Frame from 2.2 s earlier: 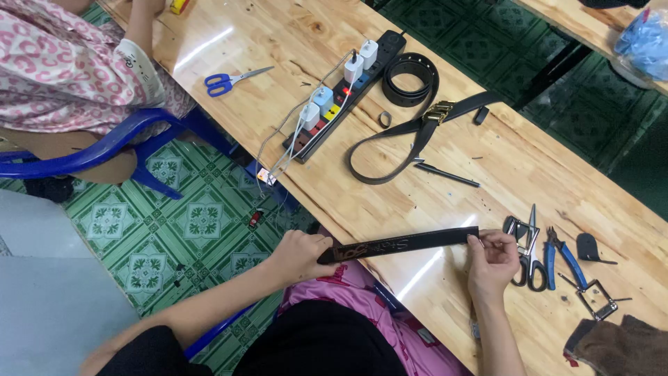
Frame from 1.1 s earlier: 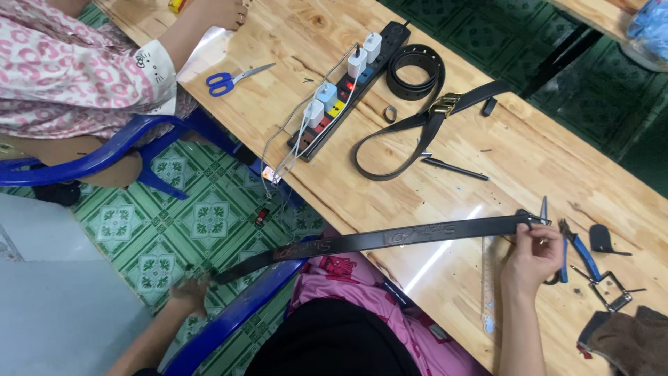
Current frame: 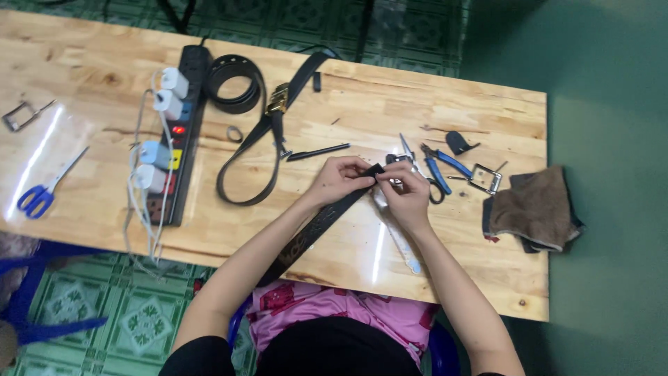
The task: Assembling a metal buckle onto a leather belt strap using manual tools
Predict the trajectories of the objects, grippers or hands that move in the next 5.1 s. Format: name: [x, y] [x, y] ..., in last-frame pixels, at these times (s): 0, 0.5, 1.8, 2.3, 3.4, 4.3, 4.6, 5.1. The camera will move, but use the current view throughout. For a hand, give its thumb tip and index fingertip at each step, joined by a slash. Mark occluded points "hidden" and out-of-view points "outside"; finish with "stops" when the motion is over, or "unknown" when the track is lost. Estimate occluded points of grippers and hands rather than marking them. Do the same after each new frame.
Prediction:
left hand: [373, 182]/[374, 168] [377, 173]/[378, 164] [370, 168]/[382, 167] [379, 179]/[383, 172] [378, 172]/[378, 166] [376, 173]/[380, 164] [378, 178]/[385, 170] [375, 188]/[378, 172]
right hand: [378, 175]/[379, 175] [383, 166]/[385, 162] [386, 173]/[385, 173] [382, 173]/[383, 171] [393, 174]/[396, 169] [383, 179]/[388, 167] [384, 181]/[388, 169] [398, 170]/[405, 154]

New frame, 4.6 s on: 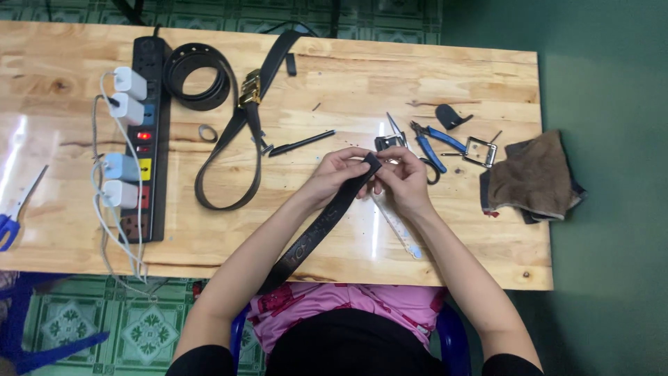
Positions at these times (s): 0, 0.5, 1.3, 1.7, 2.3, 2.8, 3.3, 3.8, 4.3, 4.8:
left hand: [368, 167]/[375, 158] [366, 177]/[367, 160] [368, 168]/[371, 155] [365, 164]/[368, 152] [364, 164]/[366, 143] [368, 169]/[364, 143] [372, 172]/[369, 151] [373, 169]/[370, 150] [371, 165]/[370, 150] [364, 161]/[365, 146]
right hand: [375, 170]/[378, 156] [389, 157]/[395, 138] [376, 158]/[378, 155] [370, 163]/[371, 158] [378, 160]/[376, 159] [383, 153]/[381, 149] [376, 161]/[373, 156] [378, 160]/[373, 157] [371, 170]/[371, 161] [370, 162]/[377, 152]

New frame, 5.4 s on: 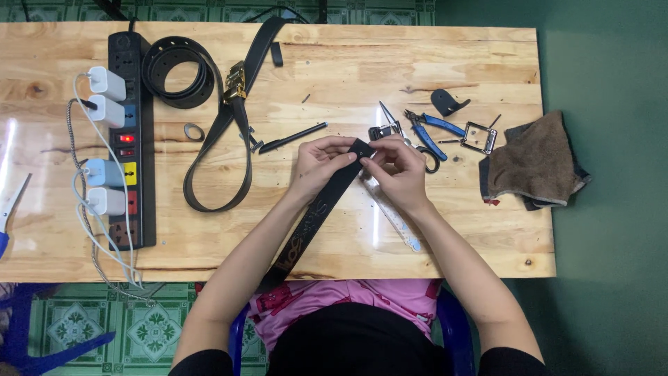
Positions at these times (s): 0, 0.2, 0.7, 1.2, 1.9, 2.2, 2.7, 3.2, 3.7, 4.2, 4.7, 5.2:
black embossed leather belt strap: [311, 220] [311, 222] [311, 221] [318, 221] [311, 218] [307, 215] [303, 215] [316, 200] [318, 208] [311, 203] [270, 218] [286, 213]
left hand: [359, 157]/[356, 139] [359, 158]/[355, 139] [363, 162]/[361, 143] [366, 166]/[368, 148] [352, 145]/[350, 130] [349, 145]/[347, 131] [340, 145]/[338, 133] [347, 155]/[345, 140] [347, 156]/[347, 140] [342, 151]/[340, 134] [279, 131]/[279, 115] [300, 126]/[305, 118]
right hand: [362, 158]/[370, 144] [363, 159]/[371, 142] [364, 159]/[365, 147] [368, 166]/[369, 156] [376, 151]/[381, 146] [321, 229]/[320, 218] [278, 256]/[279, 250] [275, 246]/[281, 237] [290, 242]/[292, 242] [274, 248]/[277, 232] [278, 269]/[282, 243] [296, 240]/[294, 239]

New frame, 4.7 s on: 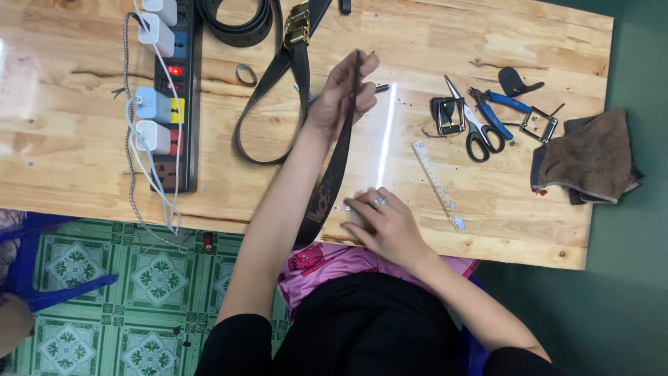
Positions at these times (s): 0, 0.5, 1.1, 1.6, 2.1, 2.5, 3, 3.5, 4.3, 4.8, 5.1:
black embossed leather belt strap: [335, 172] [345, 170] [357, 179] [361, 177] [371, 175] [380, 176] [379, 177] [399, 173] [395, 175] stops
left hand: [361, 80]/[367, 61] [377, 79]/[383, 71] [414, 103]/[418, 97] [424, 107]/[425, 109] [432, 120]/[435, 119] [437, 123]/[444, 120] [429, 119]/[436, 121] [431, 151]/[450, 127] [425, 117]/[449, 132] [434, 98]/[439, 157] [429, 107]/[450, 151]
right hand: [339, 226]/[347, 200] [362, 199]/[360, 198] [527, 140]/[534, 137] [498, 90]/[498, 94] [447, 119]/[459, 102] [454, 117]/[462, 99] [440, 123]/[454, 104] [502, 92]/[508, 88] [441, 124]/[461, 115] stops

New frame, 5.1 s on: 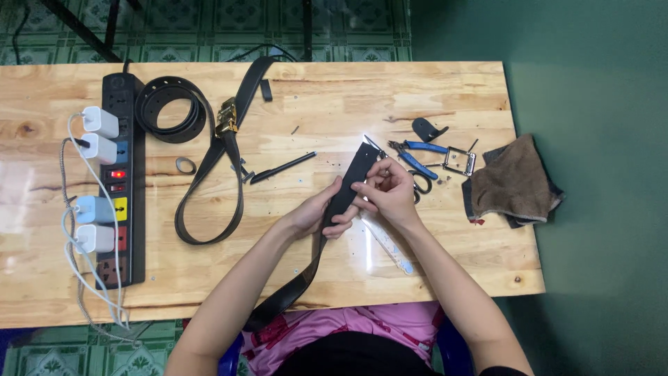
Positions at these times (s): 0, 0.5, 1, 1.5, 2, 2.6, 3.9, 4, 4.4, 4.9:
black embossed leather belt strap: [322, 238] [317, 246] [313, 247] [311, 247] [312, 246] [305, 244] [358, 238] [355, 237] [348, 232] [346, 233]
blue-handled cutting pliers: [414, 154] [414, 154] [414, 154] [414, 154] [414, 154] [414, 154] [387, 170] [375, 175] [360, 181] [361, 181]
left hand: [338, 174]/[367, 208] [352, 191]/[352, 210] [358, 202]/[356, 212] [363, 205]/[355, 212] [364, 204]/[355, 210] [344, 181]/[344, 172] [345, 167]/[342, 173] [345, 168]/[341, 177] [340, 167]/[337, 172] [341, 166]/[335, 176]
right hand: [356, 186]/[371, 176] [355, 188]/[363, 173] [361, 187]/[358, 177] [370, 179]/[362, 177] [374, 172]/[366, 171] [382, 161]/[382, 152] [391, 175]/[379, 171] [379, 180]/[375, 170] [359, 186]/[347, 163] [358, 185]/[351, 159]

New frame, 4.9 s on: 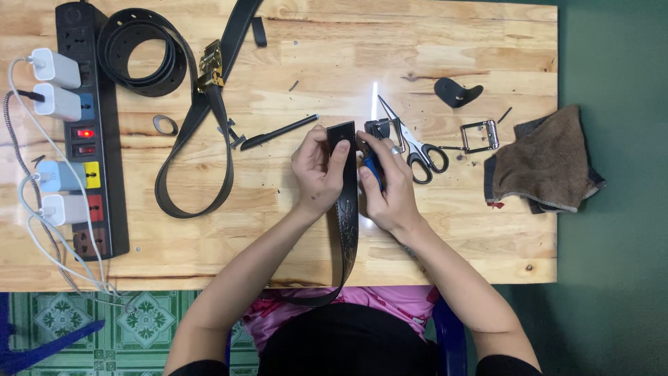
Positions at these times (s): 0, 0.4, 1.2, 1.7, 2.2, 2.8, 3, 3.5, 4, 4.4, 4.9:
black embossed leather belt strap: [348, 219] [347, 220] [346, 219] [347, 222] [345, 221] [345, 221] [345, 222] [345, 222] [340, 217] [327, 216] [320, 218]
blue-handled cutting pliers: [369, 163] [370, 165] [370, 166] [371, 167] [375, 157] [370, 164] [369, 163] [369, 164] [391, 145] [416, 127] [419, 122]
left hand: [345, 139]/[337, 151] [347, 136]/[339, 148] [346, 137]/[341, 148] [345, 139]/[339, 151] [347, 138]/[349, 144] [349, 139]/[344, 148] [348, 138]/[343, 149] [348, 139]/[341, 152] [349, 133]/[351, 129] [345, 124]/[350, 119] [347, 126]/[350, 124]
right hand: [366, 165]/[358, 132] [364, 164]/[357, 133] [364, 167]/[355, 138] [363, 166]/[356, 132] [375, 162]/[359, 135] [365, 164]/[357, 132] [364, 167]/[357, 134] [364, 166]/[358, 136] [387, 148]/[391, 117] [405, 131]/[415, 109] [415, 123]/[422, 113]

